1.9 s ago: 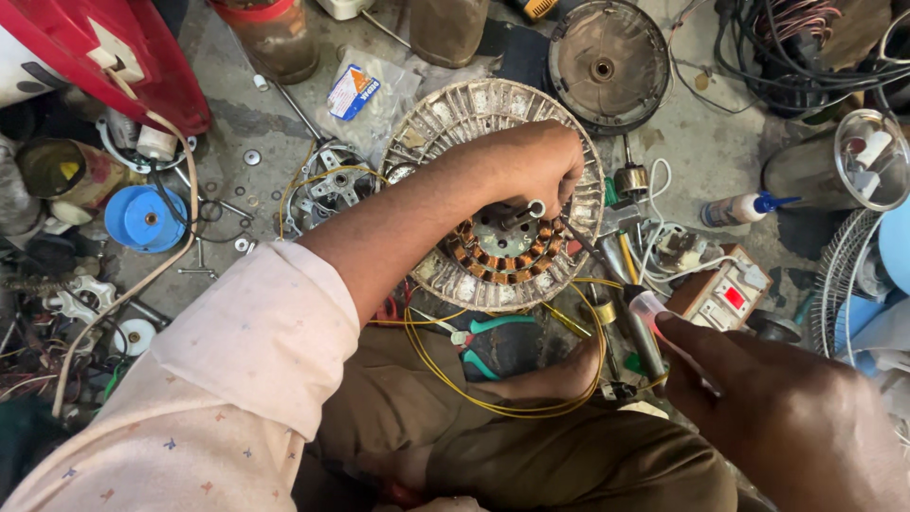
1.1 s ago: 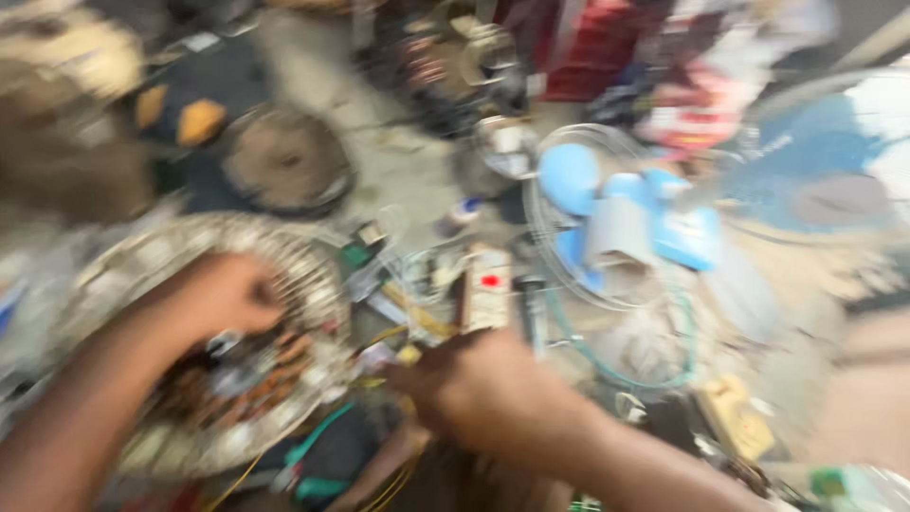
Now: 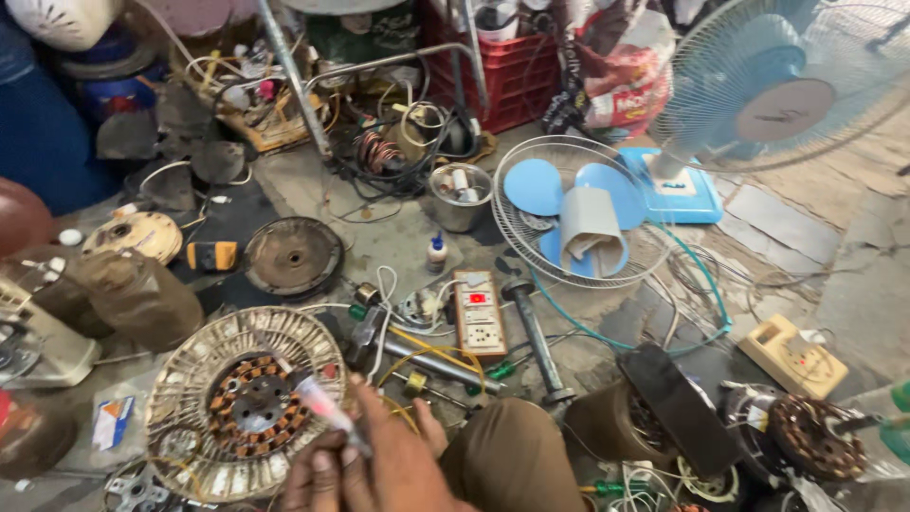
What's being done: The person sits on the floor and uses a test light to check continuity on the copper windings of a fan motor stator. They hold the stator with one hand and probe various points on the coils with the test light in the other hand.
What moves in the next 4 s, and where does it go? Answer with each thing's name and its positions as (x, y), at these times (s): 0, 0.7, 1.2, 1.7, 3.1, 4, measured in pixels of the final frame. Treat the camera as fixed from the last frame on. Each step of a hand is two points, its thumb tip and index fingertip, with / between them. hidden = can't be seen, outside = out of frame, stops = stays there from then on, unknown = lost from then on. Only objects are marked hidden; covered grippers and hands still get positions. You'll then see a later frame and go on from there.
soldering iron-style tester with clear, red-lit handle: (318, 400) (202, 366) (176, 391) (168, 416) (150, 414) (129, 420)
left hand: (324, 457)/(343, 441) (228, 381)/(247, 373) (200, 436)/(216, 429) (199, 451)/(215, 441) (178, 453)/(197, 436) (157, 464)/(175, 446)
right hand: (361, 454)/(367, 387) (586, 317)/(581, 263) outside outside (485, 368)/(488, 363) (510, 371)/(507, 360)

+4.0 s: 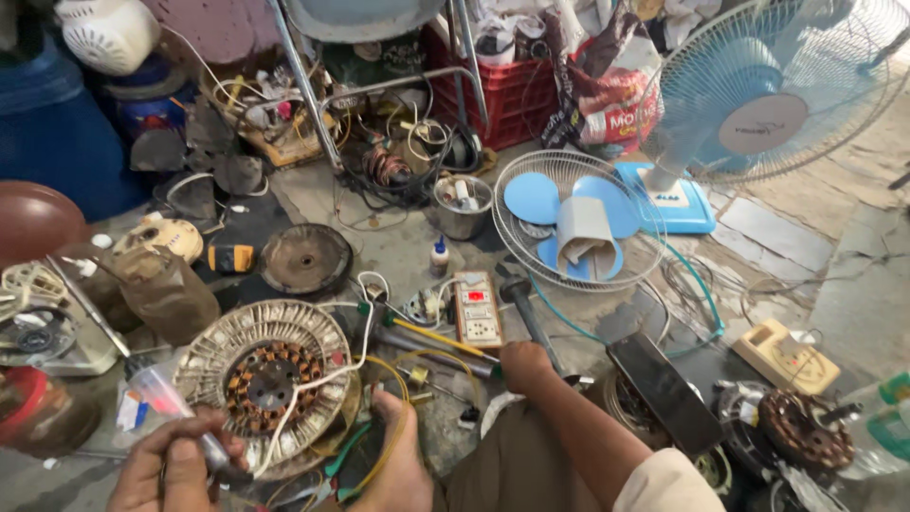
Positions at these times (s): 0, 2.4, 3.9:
soldering iron-style tester with clear, red-lit handle: (159, 394) (311, 353) (526, 316)
left hand: (182, 435)/(198, 421) (336, 395)/(351, 385) outside
right hand: (511, 372)/(507, 362) (647, 282)/(648, 272) (510, 338)/(512, 333)

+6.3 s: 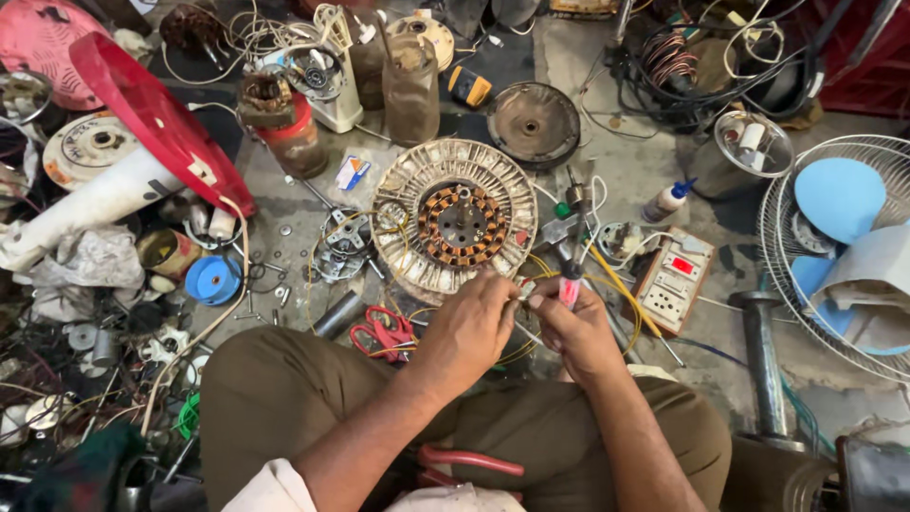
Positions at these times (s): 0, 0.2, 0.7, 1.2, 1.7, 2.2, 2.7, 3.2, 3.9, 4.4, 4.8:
soldering iron-style tester with clear, red-lit handle: (569, 289) (576, 284) (614, 256) (634, 221) (632, 219) (628, 221) (622, 219) (594, 247) (585, 268) stops
left hand: (515, 305)/(507, 293) (512, 302)/(503, 294) (471, 292)/(461, 281) (489, 230)/(488, 202) (482, 245)/(489, 219) (481, 239)/(480, 207) (483, 243)/(488, 210) (441, 257)/(432, 254) (479, 238)/(469, 236) stops
right hand: (538, 301)/(536, 296) (539, 297)/(541, 290) (591, 261)/(596, 263) (603, 229)/(605, 229) (601, 226)/(605, 226) (599, 228)/(602, 227) (596, 226)/(601, 225) (597, 259)/(612, 252) (592, 281)/(600, 271) stops

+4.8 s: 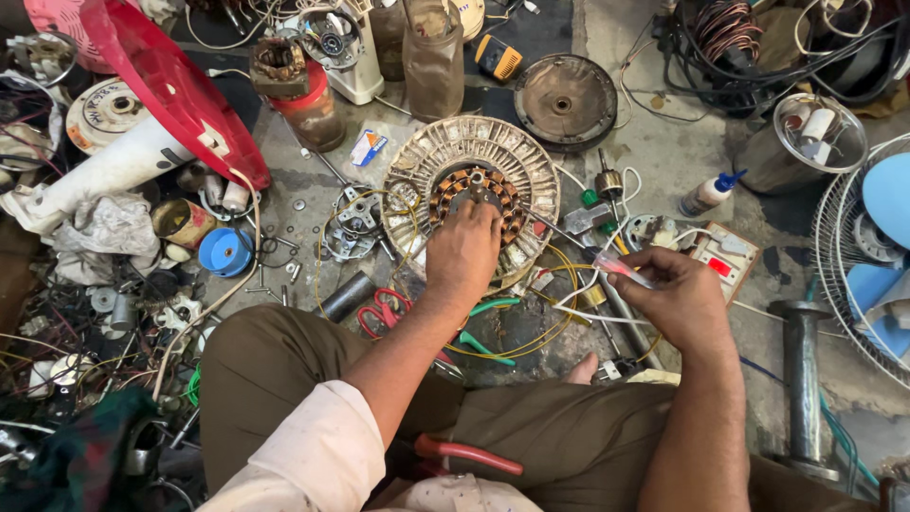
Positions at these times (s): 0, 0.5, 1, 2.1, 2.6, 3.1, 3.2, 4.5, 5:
soldering iron-style tester with clear, red-lit handle: (611, 265) (612, 264) (612, 263) (616, 257) (610, 260) (615, 256) (615, 256) (603, 252) (585, 262)
right hand: (613, 279)/(626, 267) (613, 279)/(625, 267) (614, 280)/(627, 265) (622, 278)/(630, 255) (615, 282)/(628, 255) (627, 276)/(637, 249) (627, 275)/(636, 248) (616, 275)/(624, 246) (594, 285)/(602, 262)

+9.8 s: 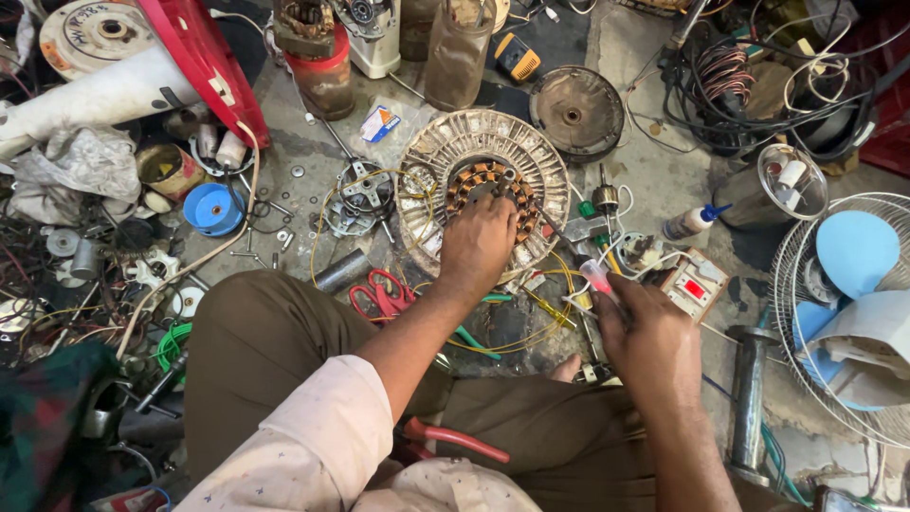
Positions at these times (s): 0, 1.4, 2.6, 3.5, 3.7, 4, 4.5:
soldering iron-style tester with clear, red-lit handle: (596, 277) (598, 273) (594, 270) (598, 269) (596, 268) (596, 268) (648, 260)
left hand: (516, 214)/(504, 215) (517, 216)/(505, 216) (518, 216)/(506, 214) (520, 219)/(512, 217) (521, 223)/(511, 217) (522, 225)/(513, 218) (533, 221)/(526, 194)
right hand: (602, 298)/(611, 278) (604, 293)/(613, 272) (599, 291)/(610, 270) (604, 291)/(617, 269) (603, 289)/(616, 267) (602, 290)/(611, 267) (647, 279)/(663, 269)

